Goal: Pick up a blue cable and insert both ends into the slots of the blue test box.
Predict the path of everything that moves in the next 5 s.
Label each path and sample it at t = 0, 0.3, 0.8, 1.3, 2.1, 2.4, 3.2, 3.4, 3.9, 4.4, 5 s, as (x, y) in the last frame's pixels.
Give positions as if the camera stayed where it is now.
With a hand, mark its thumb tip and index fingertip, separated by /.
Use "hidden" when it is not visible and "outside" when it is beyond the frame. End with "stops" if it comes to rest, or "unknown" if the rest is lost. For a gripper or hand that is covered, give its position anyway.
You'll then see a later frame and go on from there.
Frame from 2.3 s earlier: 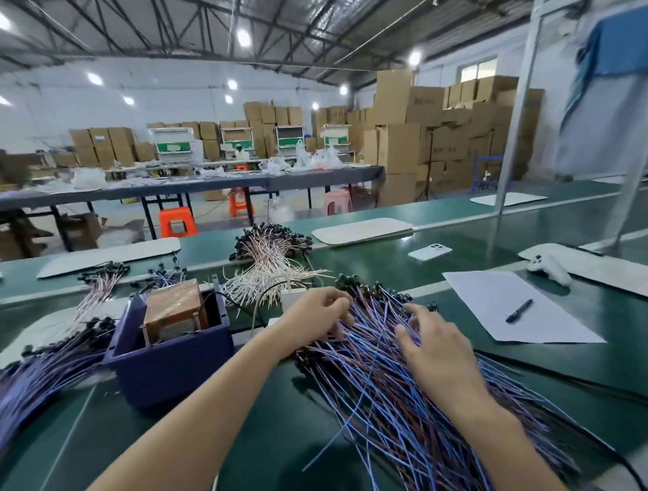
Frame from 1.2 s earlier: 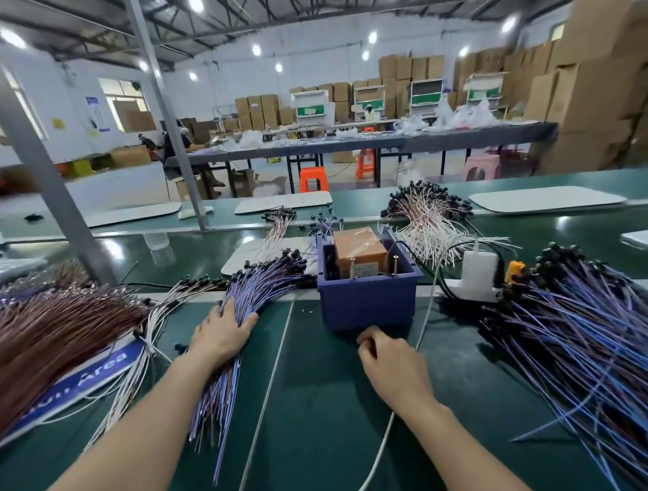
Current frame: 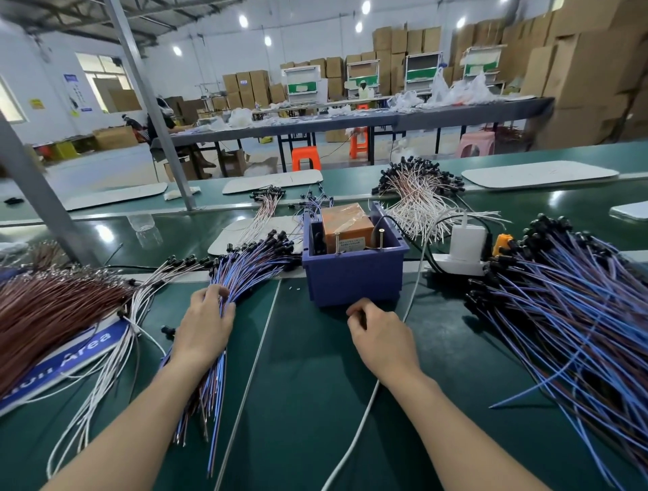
blue and brown cable with black indicator lamp: hidden hidden hidden hidden hidden (234, 230) (406, 294) (417, 286) (394, 310) (407, 338) (365, 346)
left hand: (230, 301)/(226, 296) (229, 302)/(225, 303) (229, 301)/(226, 302) (230, 294)/(221, 299) (265, 271)/(264, 267) (235, 224)/(235, 214) (361, 300)/(365, 288) (329, 291)/(334, 281) (346, 293)/(349, 291) (350, 307)/(364, 298) (349, 303)/(353, 306)
right hand: (355, 311)/(350, 311) (355, 309)/(350, 311) (356, 306)/(353, 308) (358, 305)/(354, 308) (362, 295)/(355, 300) (371, 293)/(360, 288) (468, 273)/(454, 256) (488, 298)/(489, 270) (364, 287)/(348, 276) (360, 290)/(352, 283) (357, 287)/(354, 285)

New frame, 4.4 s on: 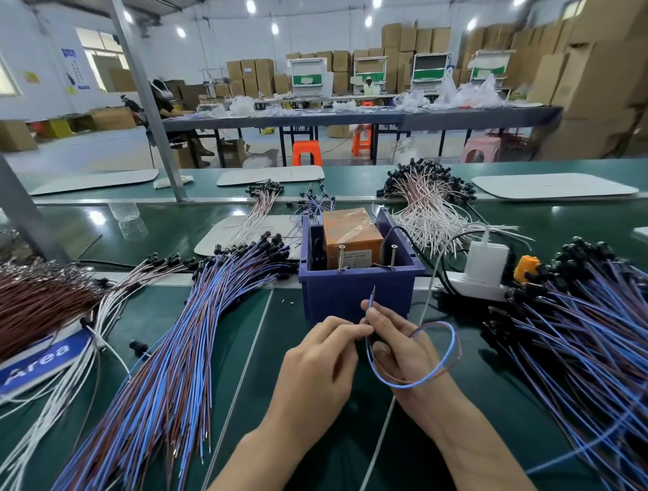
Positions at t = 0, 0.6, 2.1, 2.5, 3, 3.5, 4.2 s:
blue and brown cable with black indicator lamp: (420, 382) (369, 385) (372, 369) (372, 369) (371, 372) (371, 373) (366, 355)
left hand: (353, 338)/(370, 327) (351, 330)/(355, 333) (322, 289)/(320, 292) (326, 292)/(324, 292) (328, 293)/(326, 295) (328, 292)/(326, 294) (297, 288)/(297, 291)
right hand: (366, 318)/(356, 307) (363, 313)/(358, 311) (403, 282)/(402, 281) (404, 281)/(401, 281) (401, 281)/(399, 281) (401, 281)/(400, 282) (421, 290)/(413, 288)

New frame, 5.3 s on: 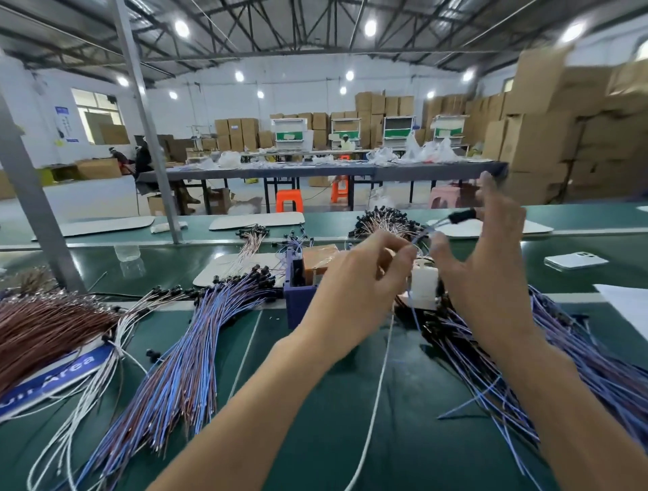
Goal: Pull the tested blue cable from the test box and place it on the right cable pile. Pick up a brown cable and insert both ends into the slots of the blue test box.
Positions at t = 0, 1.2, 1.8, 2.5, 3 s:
blue and brown cable with black indicator lamp: hidden hidden hidden (236, 293) (318, 248)
left hand: (414, 247)/(415, 256) (396, 332)/(390, 350) (237, 305)/(235, 301) (249, 286)/(244, 289) (332, 234)/(328, 243)
right hand: (435, 236)/(478, 177) (447, 303)/(442, 293) (320, 337)/(315, 340) (338, 325)/(325, 326) (357, 303)/(393, 273)

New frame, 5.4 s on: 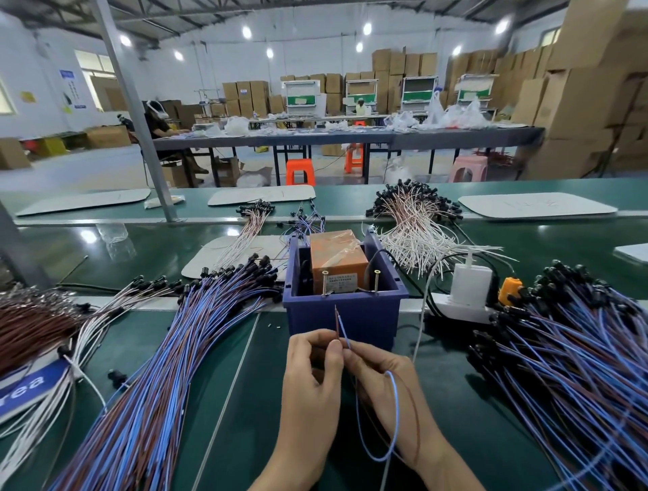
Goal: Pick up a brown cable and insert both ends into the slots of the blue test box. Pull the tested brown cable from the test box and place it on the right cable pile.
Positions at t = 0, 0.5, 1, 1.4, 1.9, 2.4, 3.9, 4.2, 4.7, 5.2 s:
blue and brown cable with black indicator lamp: (385, 456) (368, 452) (355, 410) (358, 407) (361, 420) (361, 423) (364, 444) (388, 443) (574, 394) outside
left hand: (336, 344)/(338, 338) (338, 341)/(340, 340) (290, 320)/(293, 320) (301, 309)/(305, 312) (312, 313)/(315, 315) (313, 314)/(314, 320) (296, 327)/(299, 332) (338, 343)/(343, 341) (598, 282)/(570, 285) (626, 142)/(631, 162)

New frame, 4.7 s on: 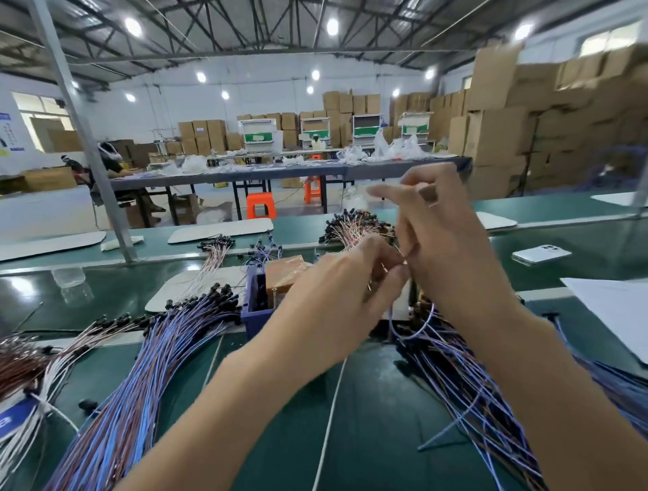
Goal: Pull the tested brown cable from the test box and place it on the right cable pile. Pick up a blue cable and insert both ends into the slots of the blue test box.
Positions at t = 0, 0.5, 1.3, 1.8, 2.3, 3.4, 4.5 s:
blue and brown cable with black indicator lamp: (410, 334) (471, 224) (481, 343) hidden hidden hidden hidden
blue and brown cable with black indicator lamp: hidden hidden hidden hidden hidden (180, 314) (331, 331)
left hand: (408, 267)/(398, 270) (435, 187)/(441, 198) (461, 302)/(457, 308) (282, 349)/(283, 369) (220, 347)/(224, 339) (179, 317)/(179, 296) (265, 357)/(269, 342)
right hand: (403, 238)/(374, 181) (499, 244)/(473, 268) (532, 331)/(523, 320) (308, 367)/(299, 357) (324, 354)/(308, 350) (338, 338)/(332, 322) (382, 356)/(371, 325)

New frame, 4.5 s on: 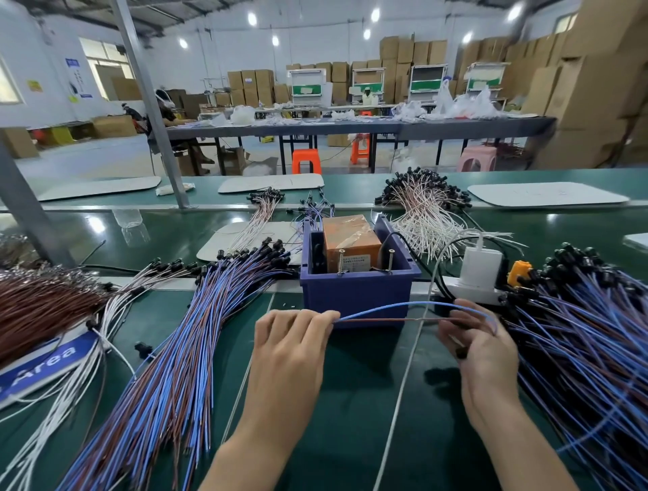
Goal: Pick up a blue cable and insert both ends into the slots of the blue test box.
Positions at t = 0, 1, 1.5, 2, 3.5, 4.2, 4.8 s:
blue and brown cable with black indicator lamp: (405, 309) (416, 423) (382, 396) (373, 351) (370, 367) stops
left hand: (328, 329)/(333, 313) (374, 366)/(378, 362) (347, 340)/(348, 345) (308, 299)/(308, 301) (314, 306)/(313, 307) stops
right hand: (460, 345)/(452, 306) (367, 329)/(357, 332) (384, 321)/(372, 327) (421, 301)/(416, 292) (411, 302)/(406, 300) stops

